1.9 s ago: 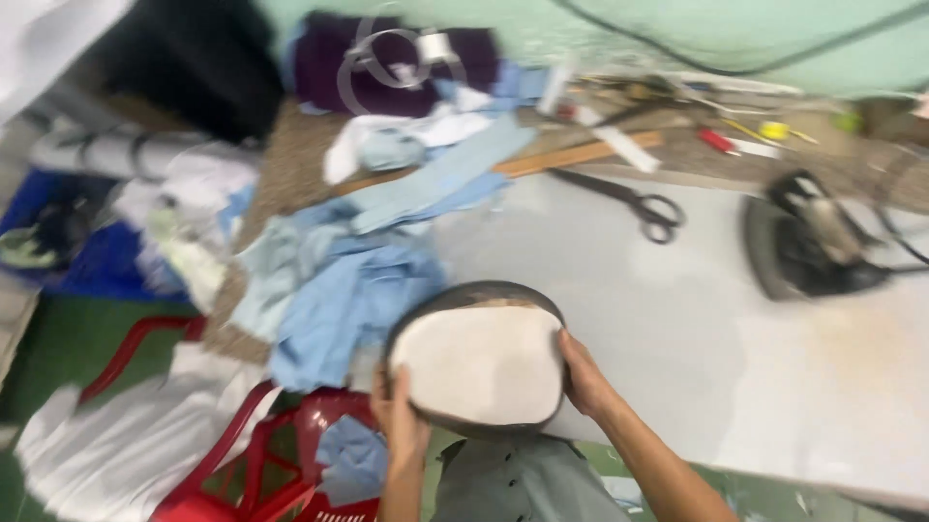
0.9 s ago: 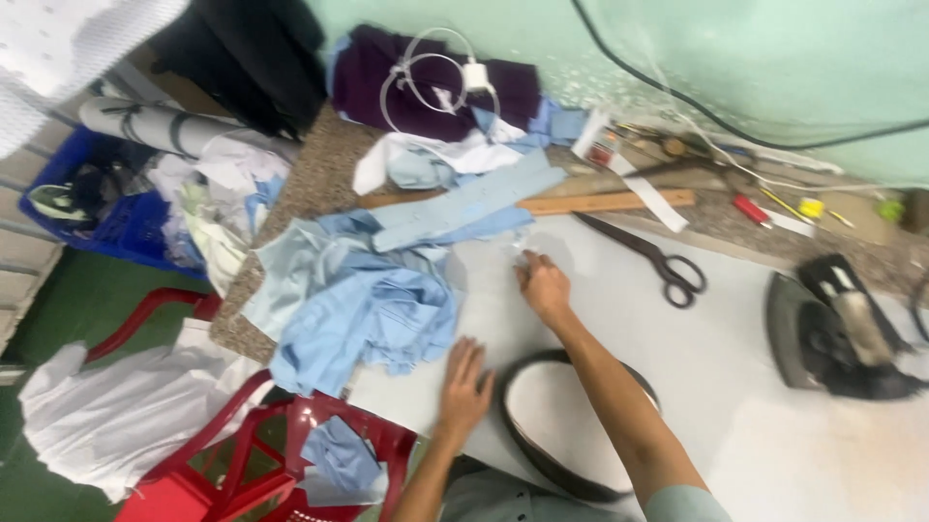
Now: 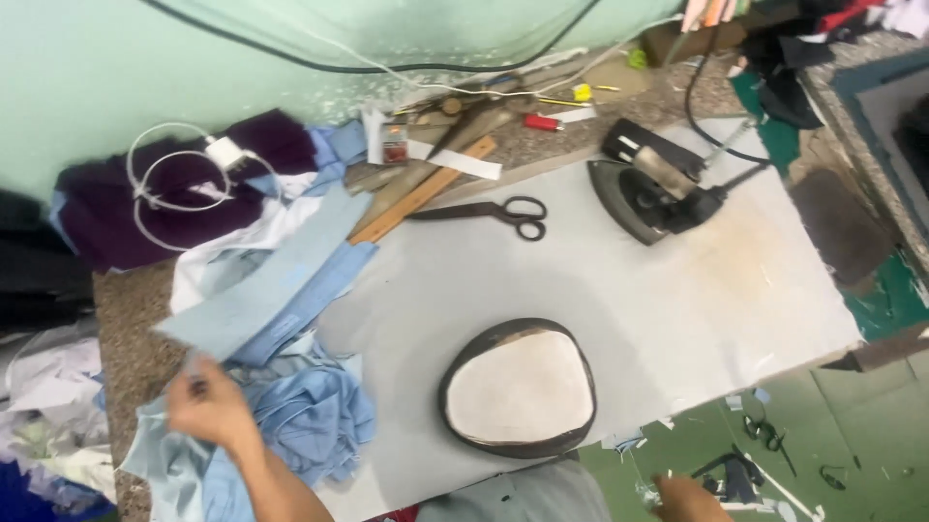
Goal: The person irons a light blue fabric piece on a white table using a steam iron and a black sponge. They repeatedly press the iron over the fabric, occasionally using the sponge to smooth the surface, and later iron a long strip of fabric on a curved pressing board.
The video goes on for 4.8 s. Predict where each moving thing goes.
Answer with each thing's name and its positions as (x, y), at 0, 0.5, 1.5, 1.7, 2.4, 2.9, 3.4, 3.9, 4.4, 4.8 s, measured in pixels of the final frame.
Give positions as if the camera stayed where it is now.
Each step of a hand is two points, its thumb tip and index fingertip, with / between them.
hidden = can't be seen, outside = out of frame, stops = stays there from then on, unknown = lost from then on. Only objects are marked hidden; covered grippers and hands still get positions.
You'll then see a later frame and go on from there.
oval pressing board with white top: (518, 389) (518, 389) (511, 390) (521, 412) stops
steam iron: (653, 191) (651, 194) (678, 332) (678, 332) (667, 316) (577, 420) (541, 400) (584, 390) (655, 364) (669, 314)
light blue fabric strip with buttonholes: (269, 283) (349, 375) (495, 426) (495, 426) (470, 403) (439, 389) (458, 391) stops
left hand: (198, 357)/(202, 375) (493, 377)/(491, 365) (457, 416)/(437, 416) (467, 439)/(446, 435) (555, 427)/(523, 393) (503, 422)/(476, 391) (462, 444)/(440, 402) (577, 275)/(580, 262) (552, 276)/(555, 260) (573, 277)/(585, 236)
right hand: (653, 515)/(651, 487) (642, 187)/(659, 155) (580, 376)/(581, 351) (592, 408)/(592, 377) (661, 314)/(659, 276) (565, 430)/(573, 398) (515, 414)/(538, 392) (561, 390)/(579, 387) (654, 340)/(673, 349) (652, 240)/(667, 223)

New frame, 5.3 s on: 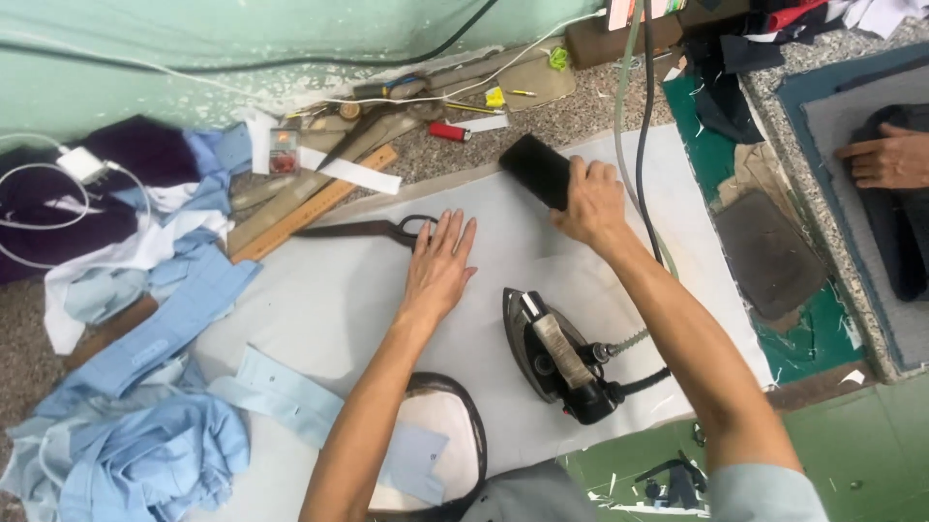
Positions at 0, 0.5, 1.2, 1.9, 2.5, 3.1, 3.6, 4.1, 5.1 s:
steam iron: (557, 355) (548, 358) (565, 342) (385, 427) (423, 464) (377, 436) (417, 440) (385, 433) (437, 446)
black rectangular sponge block: (541, 171) (373, 360) (351, 321) stops
left hand: (472, 268)/(473, 221) (380, 402)/(343, 334) (343, 411)/(315, 381) (345, 499)/(300, 469) (334, 494)/(302, 469) (322, 502)/(295, 475) (324, 500)/(296, 475) outside/(420, 508) outside/(437, 504)
right hand: (556, 220)/(577, 160) (541, 432)/(569, 371) (527, 338)/(546, 309) (323, 457)/(353, 428) (374, 494)/(404, 463) (316, 472)/(344, 441) (374, 469)/(402, 444) (336, 480)/(357, 427) (395, 467)/(423, 445)

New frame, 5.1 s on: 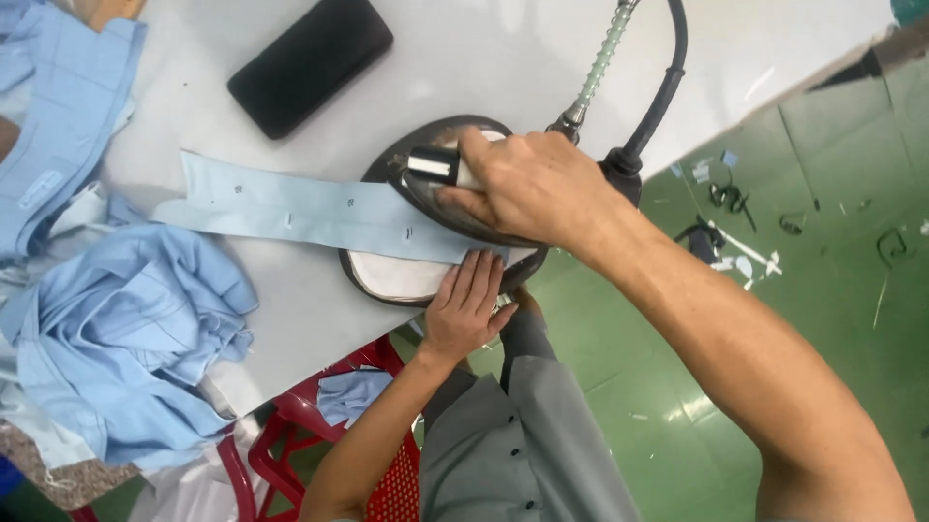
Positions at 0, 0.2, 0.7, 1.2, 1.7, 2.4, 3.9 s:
steam iron: (486, 186) (490, 188) (514, 201) (520, 228) (509, 253) (479, 268) (476, 267)
light blue fabric strip with buttonholes: (327, 213) (325, 213) (325, 214) (300, 228) stops
left hand: (518, 307)/(503, 262) (513, 303)/(499, 262) (512, 304)/(496, 263) (470, 313)/(446, 264) (396, 175)/(352, 115) (396, 268)/(348, 231) (371, 243)/(353, 218)
right hand: (446, 198)/(475, 164) (464, 194)/(500, 167) (489, 172)/(531, 172) (508, 198)/(548, 203) (487, 237)/(535, 233) (454, 269)/(475, 222) (439, 247)/(486, 235)

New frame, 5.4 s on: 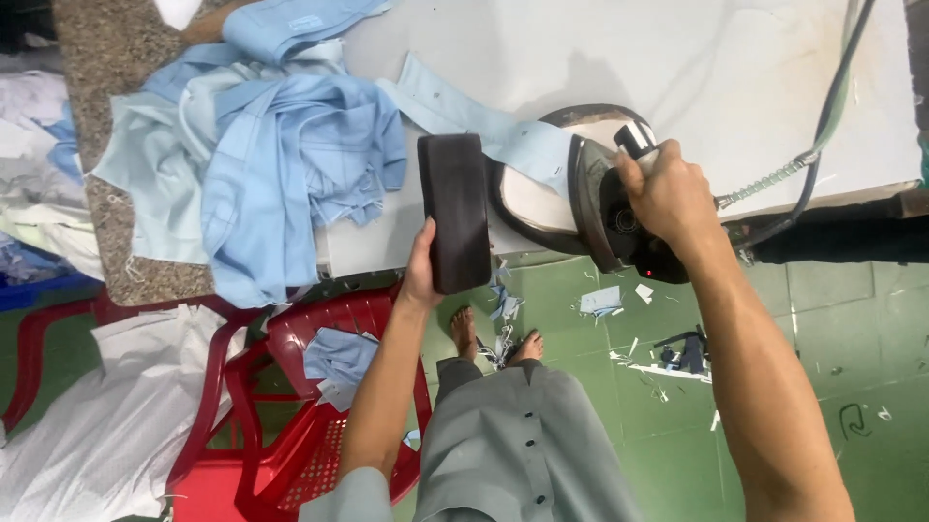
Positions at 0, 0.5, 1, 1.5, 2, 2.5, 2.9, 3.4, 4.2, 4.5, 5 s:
steam iron: (627, 203) (632, 222) (715, 90) (608, 6) (604, 7) (601, 5) (601, 5) outside (606, 11) (685, 47) (604, 119)
light blue fabric strip with buttonholes: (486, 130) (486, 130) (486, 130) (486, 130) (486, 130) (486, 130) (486, 130) (486, 130) (630, 187) (638, 194) (635, 203)
black rectangular sponge block: (454, 212) (492, 211) (639, 190) (621, 169) (619, 140) (654, 148) (576, 168) (414, 187) stops
left hand: (442, 215)/(475, 208) (495, 225)/(500, 195) (653, 225)/(649, 185) (653, 190)/(627, 165) (653, 163)/(625, 137) (677, 176)/(663, 139) (603, 188)/(582, 165) (446, 192)/(418, 184) (625, 163)/(590, 139) (651, 189)/(610, 171) (647, 197)/(590, 186)
right hand: (623, 156)/(658, 164) (619, 178)/(647, 189) (685, 49)/(728, 39) (602, 19)/outside outside outside outside outside outside (663, 54)/(658, 14) (570, 105)/(588, 77)

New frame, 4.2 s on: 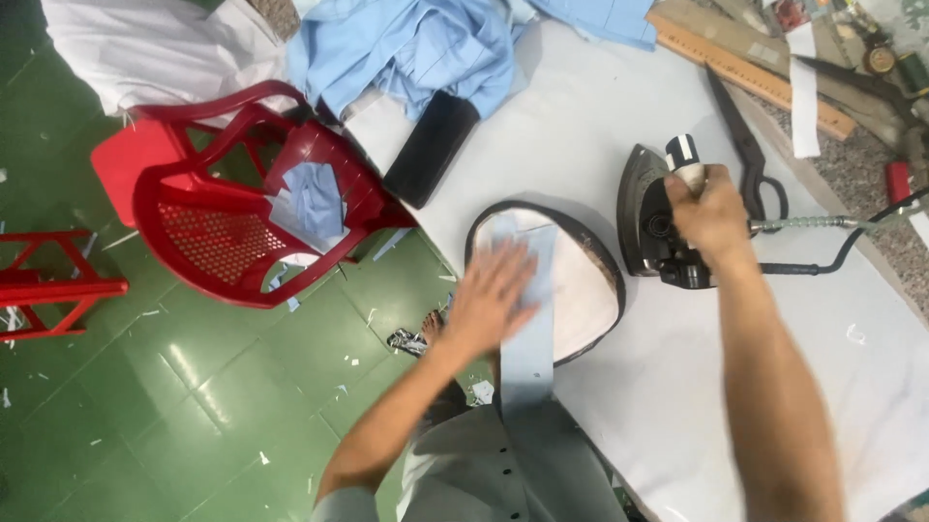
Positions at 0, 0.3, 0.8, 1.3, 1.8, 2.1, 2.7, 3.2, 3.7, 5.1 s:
steam iron: (672, 215) (644, 278) (563, 257) (562, 315) (585, 256) (632, 272) (582, 261) (581, 286) (577, 310) (565, 282)
light blue fabric strip with buttonholes: (525, 319) (526, 328) (521, 332) (518, 346) (524, 331) (539, 320) (532, 318) (532, 318) (526, 330) (524, 315)
left hand: (545, 303)/(543, 258) (535, 339)/(530, 293) (532, 343)/(511, 285) (533, 345)/(511, 288) (536, 345)/(522, 287) (550, 320)/(538, 264) (488, 287)/(474, 245) (497, 292)/(487, 254) (524, 329)/(528, 277) (530, 314)/(517, 261)
right hand: (667, 180)/(696, 174) (621, 259)/(662, 241) (553, 219)/(588, 222) (554, 280)/(590, 289) (577, 217)/(614, 222) (622, 233)/(663, 241) (569, 215)/(605, 226) (573, 245)/(601, 254) (567, 283)/(599, 292) (557, 267)/(589, 274)

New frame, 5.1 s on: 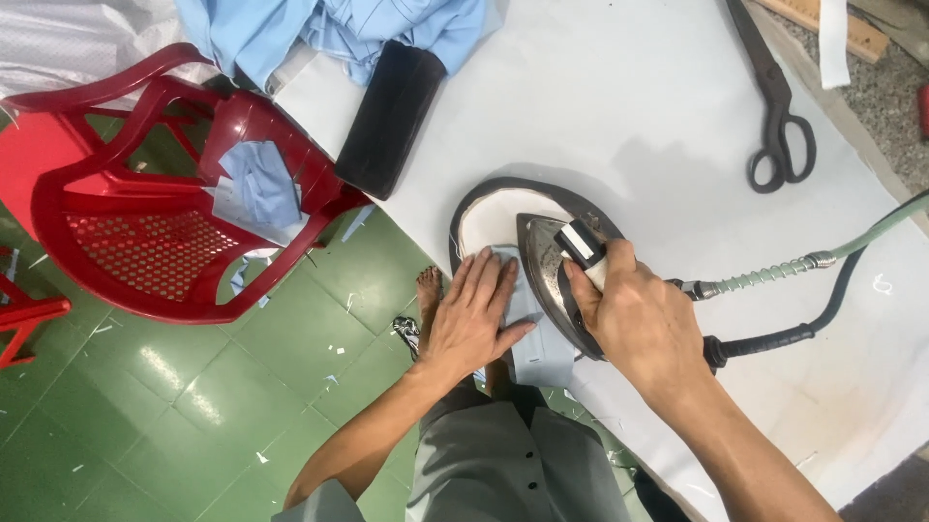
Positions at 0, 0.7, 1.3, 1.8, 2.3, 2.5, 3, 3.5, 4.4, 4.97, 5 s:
steam iron: (584, 287) (579, 258) (572, 243) (560, 237) (546, 228) (550, 233) (555, 266) (546, 286) (532, 304) stops
light blue fabric strip with buttonholes: (534, 326) (539, 323) (539, 319) (539, 319) (537, 320) (517, 368) stops
black rectangular sponge block: (390, 119) (390, 119) (390, 119) (390, 119) (390, 119) (390, 119) (390, 119) (429, 112) (477, 94) (462, 106) (461, 108)
left hand: (540, 322)/(517, 260) (541, 320)/(518, 263) (540, 327)/(515, 261) (537, 325)/(514, 262) (536, 336)/(509, 266) (546, 332)/(489, 273) (479, 251)/(451, 186) (444, 186)/(437, 109) (471, 135)/(483, 92) (459, 154)/(467, 102) (459, 156)/(466, 104)
right hand: (573, 271)/(611, 272) (569, 247)/(607, 248) (561, 242)/(601, 230) (547, 236)/(586, 216) (529, 231)/(569, 213) (515, 228)/(559, 218) (528, 222)/(568, 239) (525, 251)/(558, 268) (518, 253)/(554, 267) (523, 262)/(559, 255) (523, 262)/(559, 255)

